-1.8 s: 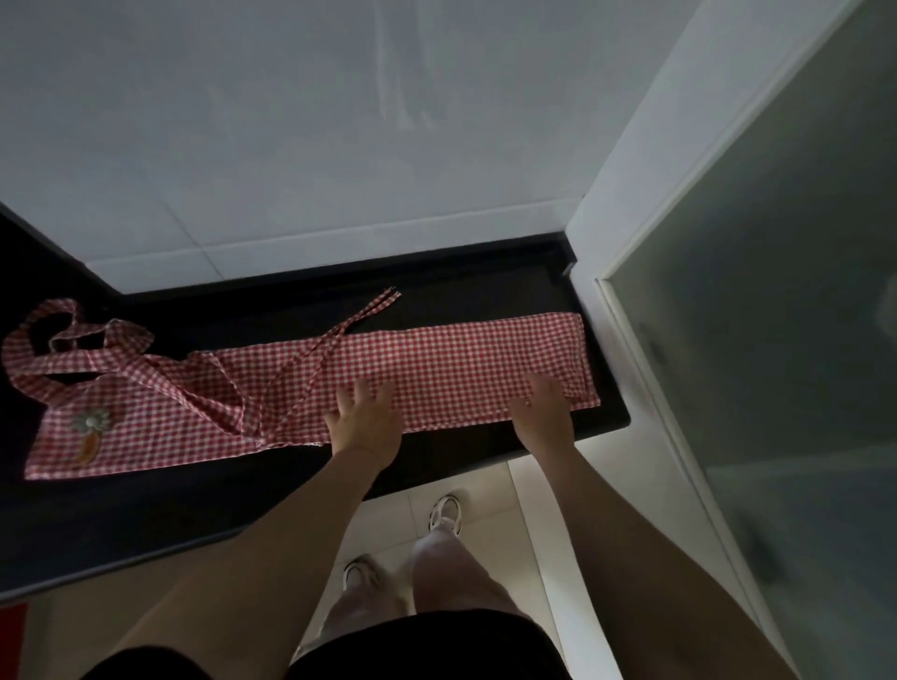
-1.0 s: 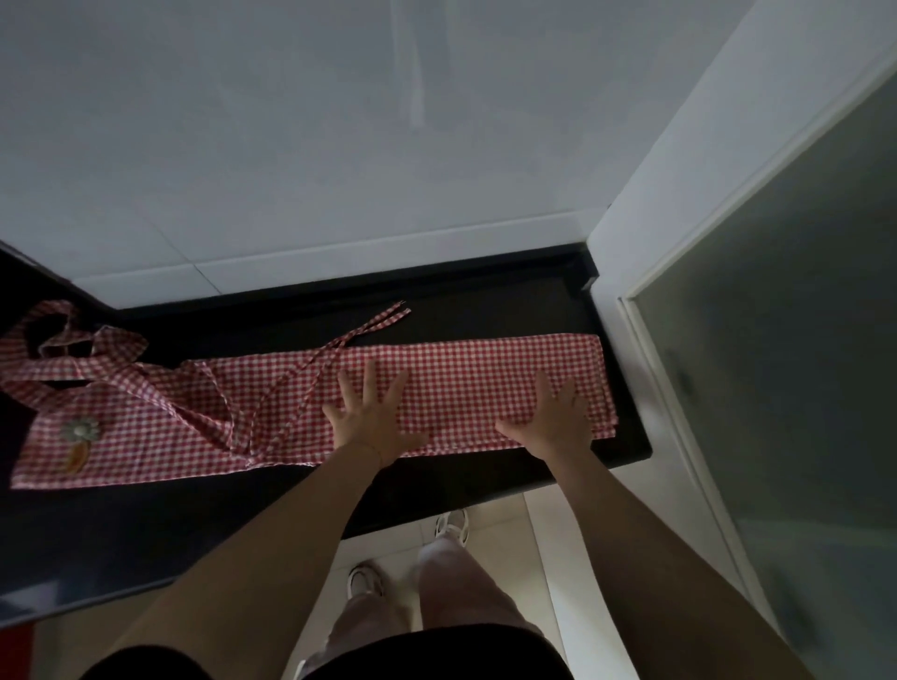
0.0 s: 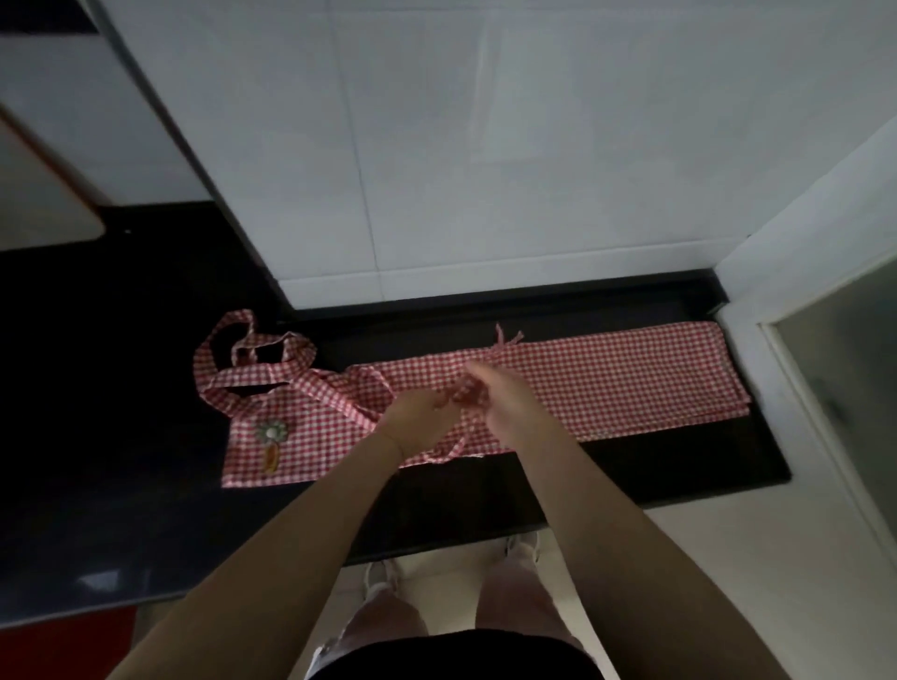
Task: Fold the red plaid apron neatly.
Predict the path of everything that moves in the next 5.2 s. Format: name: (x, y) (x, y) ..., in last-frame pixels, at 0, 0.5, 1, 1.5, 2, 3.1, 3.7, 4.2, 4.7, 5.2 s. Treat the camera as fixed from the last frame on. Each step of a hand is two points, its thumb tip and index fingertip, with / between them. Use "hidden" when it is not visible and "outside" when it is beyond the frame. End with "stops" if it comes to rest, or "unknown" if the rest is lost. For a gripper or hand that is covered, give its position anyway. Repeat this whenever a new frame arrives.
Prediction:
red plaid apron: (484, 400) (458, 407) (459, 401) (491, 394) (468, 402) (425, 414) (425, 416) (427, 417) (382, 429) (413, 416)
left hand: (459, 403)/(452, 426) (408, 447)/(397, 419) (366, 481)/(337, 439) (412, 435)/(399, 410) (243, 402)/(234, 383) (163, 423)/(180, 411) (226, 469)/(228, 443) (121, 486)/(133, 480) (153, 443)/(163, 457) (257, 481)/(250, 499)
right hand: (467, 365)/(456, 377) (487, 445)/(495, 422) (442, 448)/(442, 414) (460, 442)/(482, 380) (315, 421)/(320, 426) (256, 458)/(312, 410) (253, 460)/(266, 468) (266, 476)/(276, 412) (131, 505)/(166, 422) (278, 396)/(307, 390)

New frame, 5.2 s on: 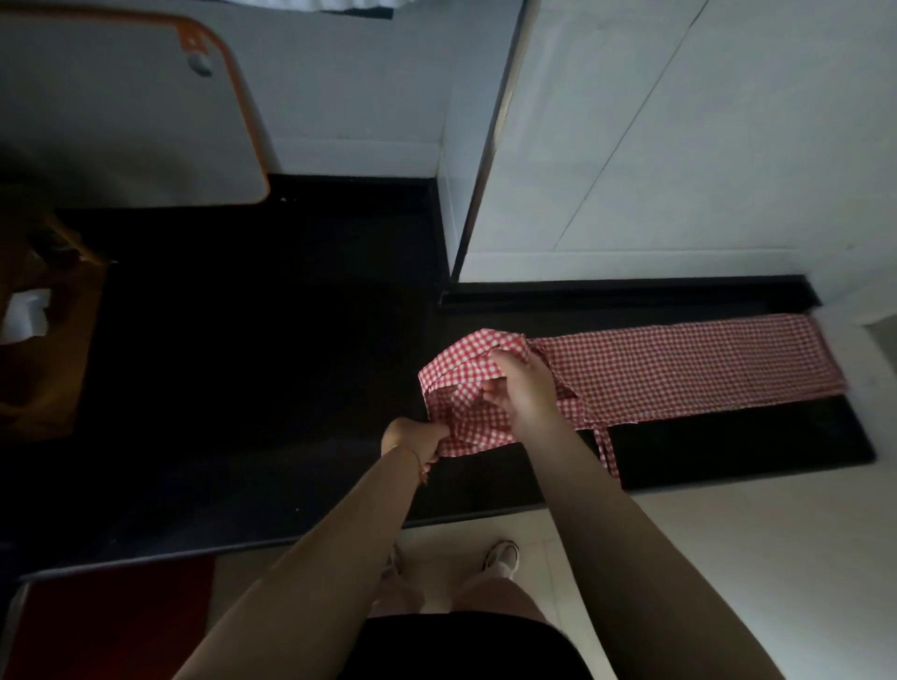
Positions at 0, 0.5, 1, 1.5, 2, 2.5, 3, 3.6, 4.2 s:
red plaid apron: (617, 376) (662, 372) (695, 368) (697, 367) (687, 368) (686, 368) (679, 371) (647, 376) (670, 371)
left hand: (447, 431)/(443, 446) (497, 383)/(495, 396) (583, 378)/(569, 351) (589, 368)/(562, 338) (624, 384)/(586, 340) (640, 393)/(598, 338) (627, 396)/(583, 338) (691, 376)/(669, 341) (724, 364)/(704, 334)
right hand: (491, 352)/(502, 351) (578, 342)/(585, 338) (700, 348)/(704, 336) (710, 336)/(700, 339) (707, 353)/(704, 357) (665, 369)/(653, 342) (652, 367)/(646, 339) (780, 373)/(820, 375) (786, 323)/(771, 318)

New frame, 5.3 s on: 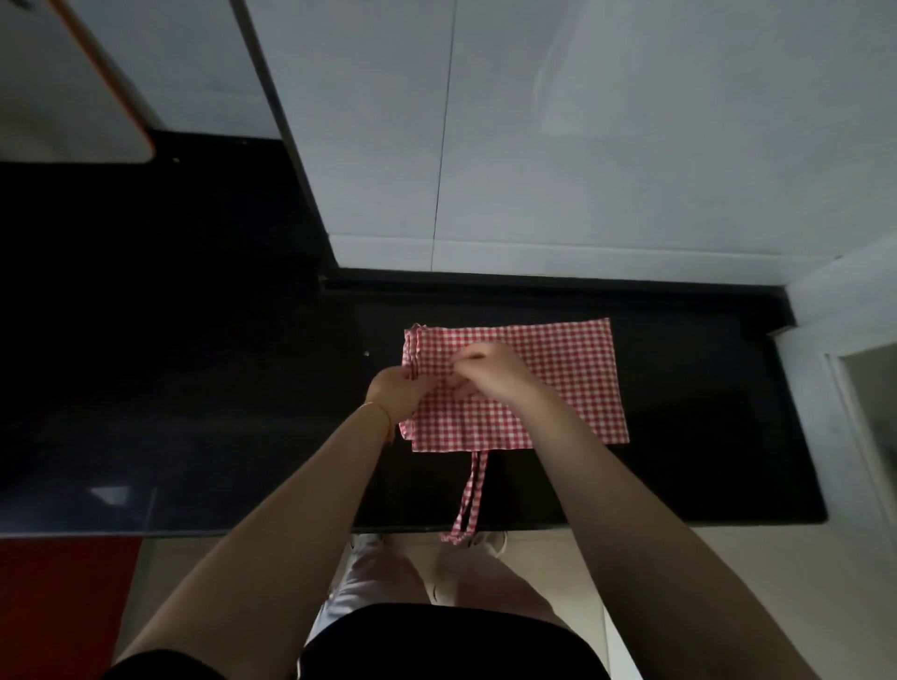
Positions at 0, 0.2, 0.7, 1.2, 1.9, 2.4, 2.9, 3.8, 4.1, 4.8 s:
red plaid apron: (512, 386) (503, 381) (503, 380) (502, 384) (504, 383) (503, 385) (501, 385) (467, 383) (461, 383) (460, 392)
left hand: (436, 373)/(430, 383) (417, 364)/(418, 370) (497, 377)/(491, 338) (503, 385)/(490, 339) (505, 385)/(493, 339) (458, 364)/(429, 329) (516, 435)/(517, 343) (443, 423)/(422, 337) (423, 413)/(404, 346) (476, 400)/(469, 348)
right hand: (454, 364)/(446, 363) (521, 355)/(516, 366) (564, 357)/(560, 355) (542, 356)/(549, 320) (509, 377)/(513, 344) (557, 376)/(561, 344) (569, 386)/(593, 384) (428, 391)/(459, 346) (410, 403)/(447, 362) (467, 372)/(469, 341)

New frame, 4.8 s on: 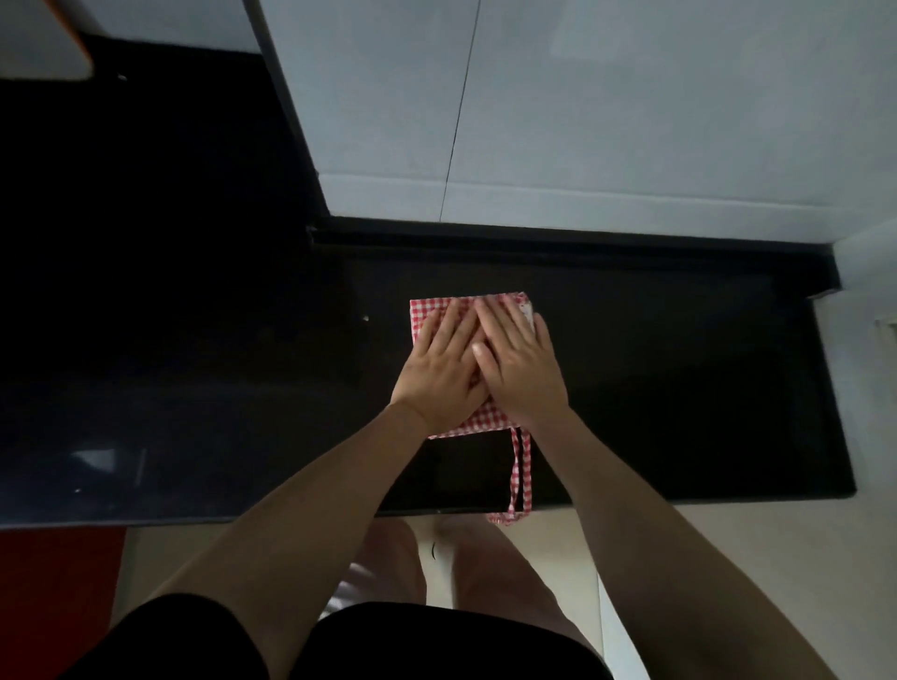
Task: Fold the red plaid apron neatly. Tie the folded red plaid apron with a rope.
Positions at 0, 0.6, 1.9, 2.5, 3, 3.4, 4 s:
red plaid apron: (474, 363) (484, 360) (497, 350) (498, 346) (494, 348) (496, 348) (558, 358)
left hand: (492, 372)/(484, 313) (509, 390)/(483, 311) (474, 375)/(450, 317) (458, 378)/(497, 324) (481, 382)/(490, 327) (483, 382)/(493, 328) (535, 364)/(541, 316)
right hand: (483, 341)/(484, 305) (509, 344)/(520, 302) (500, 378)/(512, 352) (508, 402)/(520, 377) (504, 403)/(521, 382) (500, 400)/(518, 379) (572, 384)/(565, 340)

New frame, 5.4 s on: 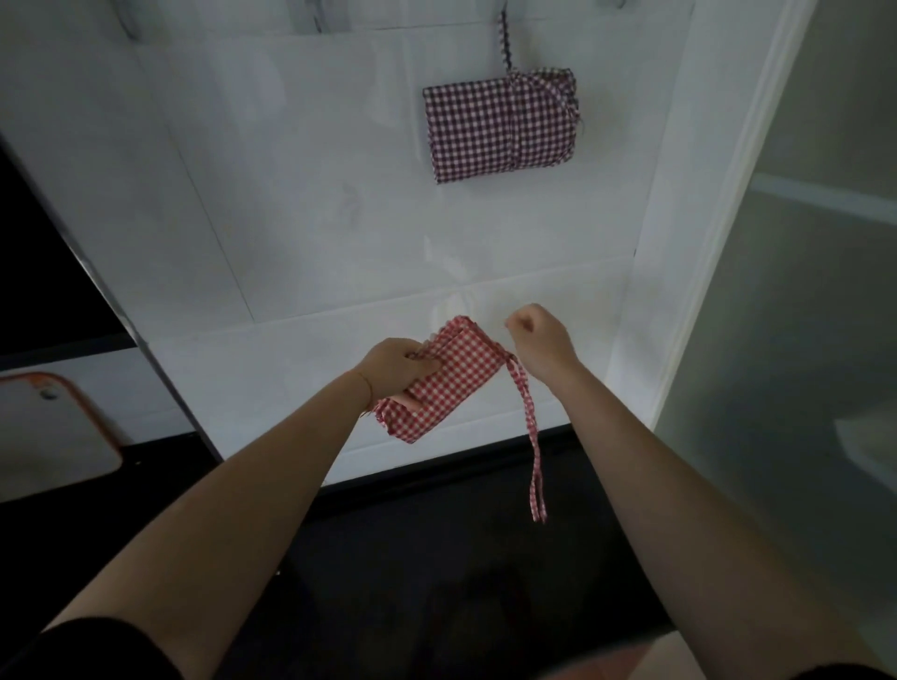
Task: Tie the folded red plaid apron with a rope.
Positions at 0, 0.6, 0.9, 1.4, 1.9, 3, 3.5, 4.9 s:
red plaid apron: (440, 377) (430, 362) (421, 375) (431, 383) (432, 393) (437, 377) (434, 403) (434, 422)
left hand: (442, 364)/(438, 362) (425, 346)/(419, 345) (412, 357)/(407, 361) (426, 370)/(426, 364) (434, 364)/(425, 387) (437, 351)/(438, 369) (446, 389)/(431, 385) (431, 397)/(429, 428)
right hand: (508, 324)/(504, 323) (511, 332)/(495, 342) (490, 362)/(492, 375) (522, 342)/(520, 354) (440, 372)/(434, 383) (476, 338)/(471, 348) (450, 384)/(445, 396) (448, 399)/(454, 428)

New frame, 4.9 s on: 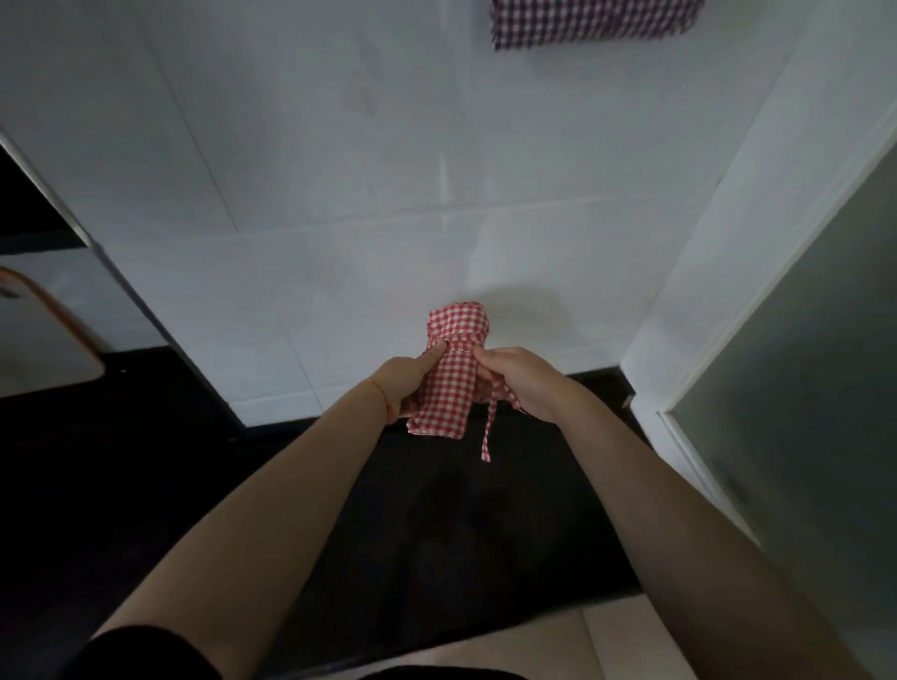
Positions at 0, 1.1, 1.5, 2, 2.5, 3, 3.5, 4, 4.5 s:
red plaid apron: (451, 372) (449, 507) (450, 504) (457, 505) (455, 505) (447, 502) (452, 503) (444, 495) (445, 492)
left hand: (449, 343)/(442, 375) (452, 472)/(459, 481) (460, 485)/(467, 488) (459, 478)/(464, 478) (455, 486)/(460, 478) (455, 480)/(454, 478) (462, 491)/(458, 479) (443, 477)/(438, 472) (427, 469)/(430, 478)
right hand: (470, 348)/(475, 383) (451, 498)/(451, 506) (457, 467)/(455, 493) (470, 478)/(472, 478) (470, 485)/(461, 482) (459, 478)/(456, 476) (467, 468)/(464, 465) (461, 478)/(459, 475) (463, 476)/(459, 479)

